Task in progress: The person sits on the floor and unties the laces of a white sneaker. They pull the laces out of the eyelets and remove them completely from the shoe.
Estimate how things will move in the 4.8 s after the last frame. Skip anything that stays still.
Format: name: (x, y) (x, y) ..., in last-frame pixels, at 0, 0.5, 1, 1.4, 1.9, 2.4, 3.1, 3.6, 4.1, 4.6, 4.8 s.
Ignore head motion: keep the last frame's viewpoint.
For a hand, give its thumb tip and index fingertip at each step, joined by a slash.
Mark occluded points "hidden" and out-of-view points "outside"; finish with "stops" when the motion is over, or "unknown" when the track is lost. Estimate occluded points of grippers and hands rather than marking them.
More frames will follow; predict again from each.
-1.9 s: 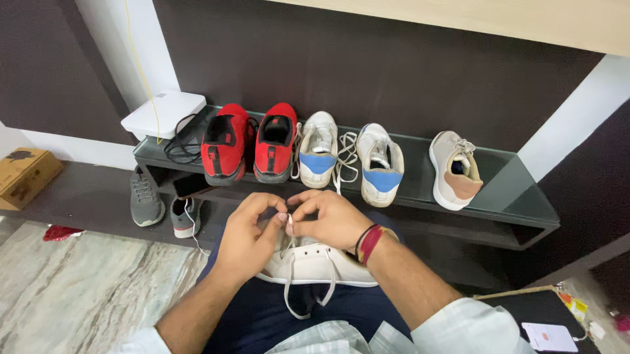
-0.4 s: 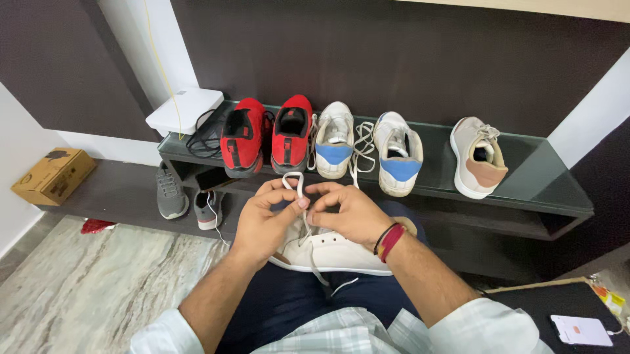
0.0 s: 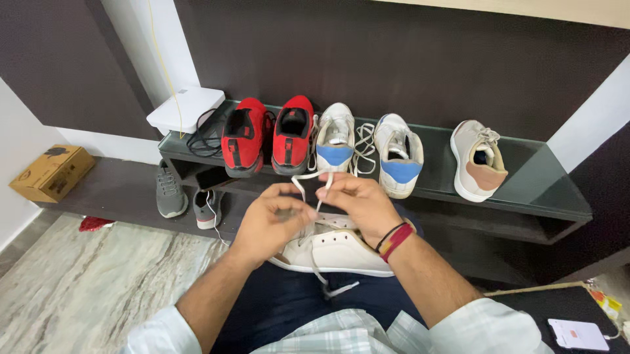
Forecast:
white shoelace: (317, 208) (305, 215) (308, 210) (309, 213) (311, 212) (314, 212) (310, 216) (313, 221) (326, 210) (317, 207) (308, 203)
left hand: (313, 218)/(311, 213) (304, 208)/(305, 207) (308, 218)/(309, 216) (307, 211)/(308, 203) (312, 218)/(312, 216) (311, 224)/(310, 217) (306, 220)/(308, 213) (306, 258)/(306, 243) (311, 255)/(304, 244) (295, 219)/(298, 212) (309, 233)/(299, 229)
right hand: (323, 195)/(321, 199) (310, 228)/(309, 228) (322, 203)/(316, 202) (313, 225)/(310, 222) (312, 212)/(308, 211) (317, 208)/(315, 208) (314, 227)/(313, 226) (314, 227)/(317, 227) (331, 198)/(331, 198) (325, 204)/(320, 197) (325, 207)/(320, 198)

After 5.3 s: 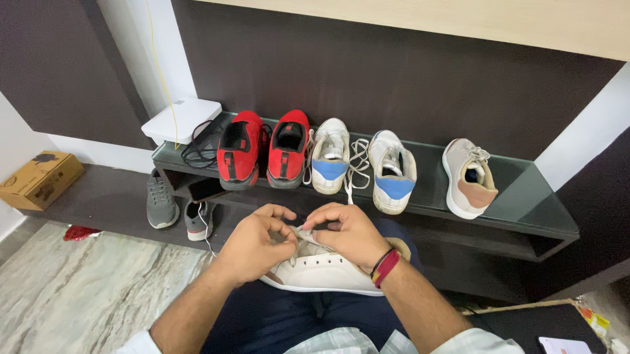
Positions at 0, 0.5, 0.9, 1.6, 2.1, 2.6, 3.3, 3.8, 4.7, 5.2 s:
white shoelace: (296, 238) (303, 249) (278, 239) (281, 253) (291, 268) (270, 252) (290, 259) (280, 282) (290, 271) (287, 274)
left hand: (292, 250)/(293, 246) (293, 249)/(300, 235) (286, 240)/(290, 232) (293, 236)/(300, 229) (300, 245)/(305, 232) (290, 243)/(293, 235) (297, 243)/(302, 233) (300, 254)/(302, 230) (298, 249)/(301, 236) (291, 250)/(294, 242)
right hand: (312, 238)/(304, 230) (309, 253)/(299, 244) (310, 247)/(305, 238) (309, 248)/(304, 231) (311, 245)/(302, 237) (312, 242)/(305, 235) (313, 245)/(306, 229) (312, 245)/(304, 240) (310, 243)/(301, 232) (313, 231)/(310, 228)

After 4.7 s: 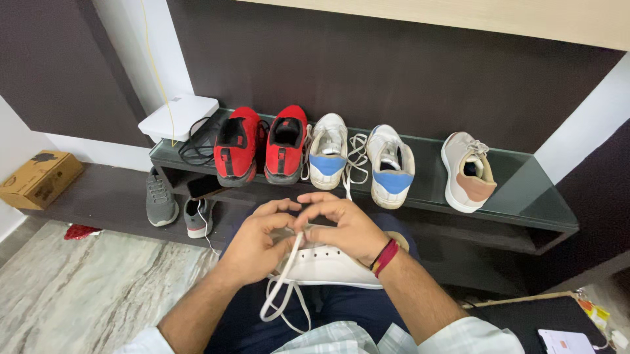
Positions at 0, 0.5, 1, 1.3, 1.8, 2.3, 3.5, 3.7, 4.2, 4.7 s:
white shoelace: (288, 265) (286, 269) (258, 246) (271, 283) (272, 282) (275, 279) (296, 232) (297, 234) (294, 221) (296, 217)
left hand: (297, 244)/(299, 231) (290, 245)/(293, 237) (274, 221)/(278, 212) (263, 223)/(263, 220) (284, 211)/(288, 206) (294, 210)/(294, 216) (290, 201)/(294, 196) (302, 222)/(305, 218) (291, 204)/(294, 199) (296, 213)/(300, 213)
right hand: (308, 238)/(299, 227) (311, 226)/(308, 224) (306, 239)/(294, 221) (303, 231)/(289, 218) (305, 217)/(303, 217) (307, 207)/(307, 206) (296, 223)/(298, 223) (310, 196)/(308, 199) (296, 225)/(299, 224) (308, 199)/(307, 194)

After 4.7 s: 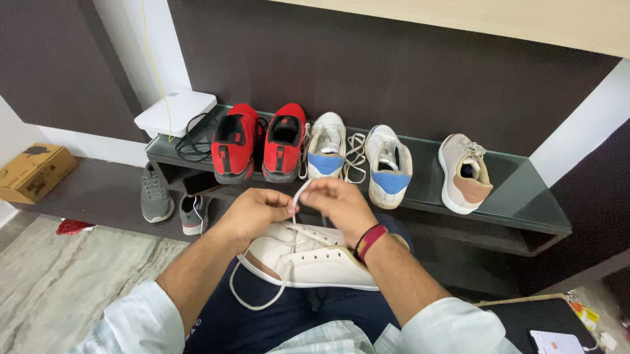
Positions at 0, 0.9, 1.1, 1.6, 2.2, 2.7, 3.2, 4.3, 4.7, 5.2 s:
white shoelace: (294, 214) (289, 214) (296, 211) (289, 209) (299, 196) (297, 201) (307, 194) (307, 171) (301, 155) (322, 142)
left hand: (295, 211)/(298, 211) (284, 198)/(287, 195) (293, 205)/(297, 199) (287, 197)/(290, 197) (297, 216)/(296, 214) (290, 202)/(289, 196) (300, 200)/(306, 192) (285, 178)/(284, 172) (289, 157)/(289, 153) (270, 149)/(264, 151)
right hand: (307, 197)/(305, 192) (290, 225)/(291, 223) (297, 209)/(296, 212) (291, 217)/(289, 210) (310, 188)/(307, 187) (300, 204)/(300, 203) (339, 179)/(336, 180) (354, 173)/(347, 177) (334, 198)/(344, 156) (389, 136)/(385, 141)

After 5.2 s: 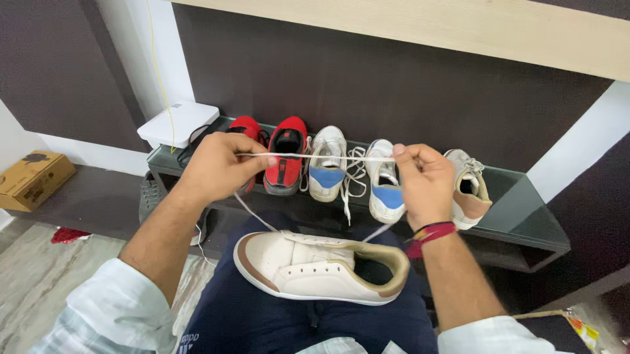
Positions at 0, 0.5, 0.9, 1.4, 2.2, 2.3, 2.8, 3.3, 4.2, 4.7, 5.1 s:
white shoelace: (325, 157) (322, 162) (293, 146) (284, 167) (317, 213) (316, 219) (329, 176) (298, 171) (294, 162) (294, 192) (299, 204)
left hand: (273, 163)/(267, 165) (314, 133)/(320, 141) (205, 107)/(200, 117) (169, 150)/(163, 163) (224, 207)/(224, 189) (249, 203)/(250, 190) (305, 186)/(313, 186) (203, 171)/(210, 170) (179, 140)/(185, 151) (191, 161)/(188, 161) (215, 156)/(199, 165)
right hand: (389, 152)/(386, 157) (285, 207)/(293, 185) (361, 156)/(358, 163) (382, 171)/(384, 179) (382, 185)/(380, 184) (370, 189)/(365, 187) (350, 175)/(350, 177) (400, 165)/(402, 170) (403, 190)/(406, 197) (395, 189)/(400, 195) (392, 190)/(390, 188)

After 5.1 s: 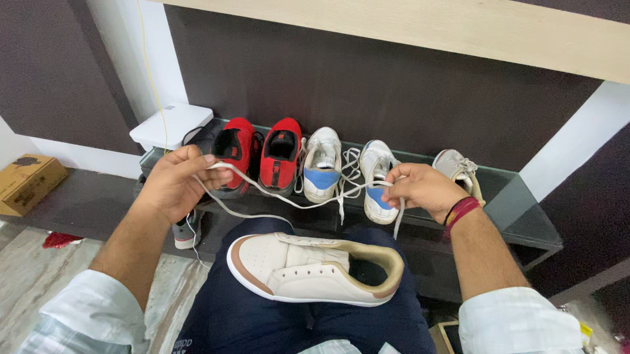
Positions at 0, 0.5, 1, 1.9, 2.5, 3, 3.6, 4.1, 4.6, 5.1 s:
white shoelace: (295, 205) (291, 172) (314, 156) (285, 170) (281, 170) (276, 186) (273, 190) (307, 213) (335, 171) (327, 180)
left hand: (210, 158)/(195, 168) (279, 158)/(258, 163) (314, 173)/(311, 153) (197, 174)/(199, 164) (149, 173)/(160, 176) (140, 179)/(147, 179) (128, 178)/(138, 166) (188, 226)/(188, 220) (291, 199)/(299, 197) (313, 176)/(317, 171)
right hand: (387, 190)/(386, 188) (291, 195)/(290, 194) (301, 158)/(306, 158) (373, 167)/(368, 171) (381, 166)/(377, 170) (388, 192)/(389, 195) (399, 192)/(391, 191) (393, 171)/(387, 180) (396, 148)/(392, 156) (303, 207)/(302, 150)

